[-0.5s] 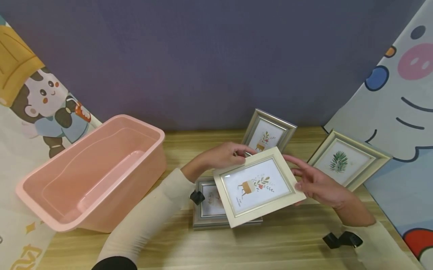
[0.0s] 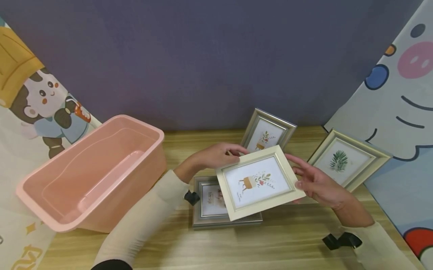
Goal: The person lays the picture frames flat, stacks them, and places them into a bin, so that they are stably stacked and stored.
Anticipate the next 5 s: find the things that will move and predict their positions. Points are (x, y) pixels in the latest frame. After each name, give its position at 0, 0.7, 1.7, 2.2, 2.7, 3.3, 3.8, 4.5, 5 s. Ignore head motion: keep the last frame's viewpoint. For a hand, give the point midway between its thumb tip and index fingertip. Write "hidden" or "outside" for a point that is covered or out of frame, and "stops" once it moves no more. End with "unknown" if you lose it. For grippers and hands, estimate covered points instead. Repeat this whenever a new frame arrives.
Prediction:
cream picture frame with deer print: (259, 182) (261, 176) (251, 177) (251, 176) (252, 175) (249, 175) (246, 176) (239, 182) (234, 188)
left hand: (247, 157) (230, 156) (218, 159) (219, 157) (218, 156) (214, 156) (212, 157) (207, 165) (204, 169)
right hand: (293, 169) (296, 167) (287, 167) (288, 167) (288, 167) (285, 168) (282, 169) (273, 175) (266, 183)

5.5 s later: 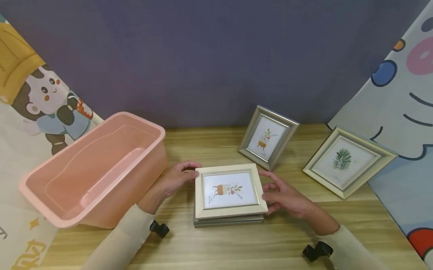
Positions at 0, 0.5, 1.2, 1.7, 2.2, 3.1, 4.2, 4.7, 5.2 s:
left hand: (201, 172) (200, 173) (201, 176) (201, 175) (203, 167) (217, 148) (233, 125) (238, 127) (248, 128)
right hand: (262, 186) (259, 189) (259, 191) (259, 191) (260, 186) (275, 163) (300, 130) (303, 125) (299, 124)

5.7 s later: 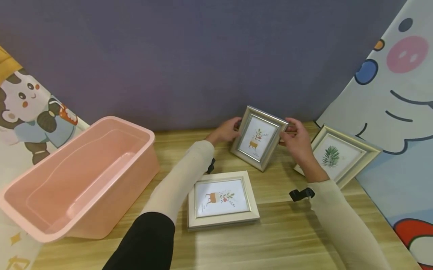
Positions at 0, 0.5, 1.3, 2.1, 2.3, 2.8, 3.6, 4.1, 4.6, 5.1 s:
silver picture frame with deer print: (258, 138) (258, 138) (259, 132) (253, 127) (252, 128) (245, 140) (238, 151) (242, 148) stops
left hand: (244, 126) (244, 125) (242, 117) (240, 109) (239, 108) (234, 118) (233, 128) (229, 127) (219, 130) (213, 135)
right hand: (287, 125) (287, 125) (288, 122) (288, 122) (287, 122) (280, 129) (273, 140) (276, 141) (279, 141) (280, 143)

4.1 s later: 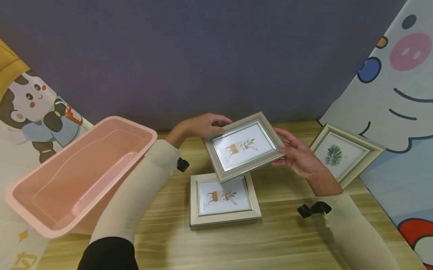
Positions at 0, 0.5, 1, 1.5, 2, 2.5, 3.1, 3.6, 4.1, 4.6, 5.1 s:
silver picture frame with deer print: (244, 147) (246, 146) (246, 148) (243, 150) (240, 151) (241, 152) (241, 153) (241, 154) (240, 155) (235, 162) (233, 168)
left hand: (231, 126) (221, 129) (214, 134) (211, 134) (207, 134) (207, 137) (207, 136) (205, 138) (203, 143) (199, 146) (197, 151)
right hand: (278, 139) (281, 140) (281, 141) (280, 144) (277, 146) (278, 146) (278, 147) (277, 148) (275, 151) (270, 158) (267, 163)

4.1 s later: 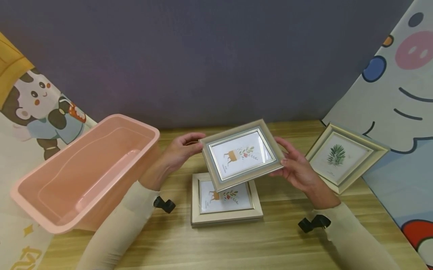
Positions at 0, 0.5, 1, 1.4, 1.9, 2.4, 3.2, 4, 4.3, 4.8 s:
silver picture frame with deer print: (242, 154) (237, 161) (235, 167) (231, 176) (228, 184) (226, 188) stops
left hand: (205, 141) (201, 145) (199, 149) (198, 156) (196, 164) (194, 168) (196, 171) (196, 171) (198, 161) (220, 149)
right hand: (278, 150) (272, 158) (269, 163) (267, 169) (261, 178) (258, 182) (259, 187) (259, 187) (262, 183) (276, 164)

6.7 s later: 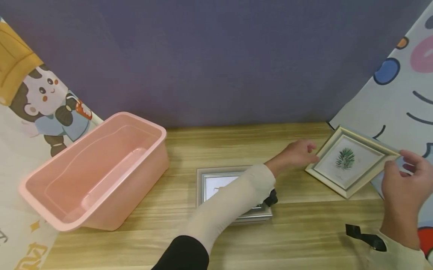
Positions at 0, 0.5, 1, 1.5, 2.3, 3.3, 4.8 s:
pale gold picture frame with leaf print: (350, 160) (350, 160) (350, 159) (351, 160) (348, 160) (344, 148) (279, 149)
left hand: (325, 153) (326, 150) (329, 149) (328, 150) (325, 147) (319, 134) (264, 123)
right hand: (405, 157) (401, 164) (394, 162) (391, 162) (388, 160) (386, 151) (323, 148)

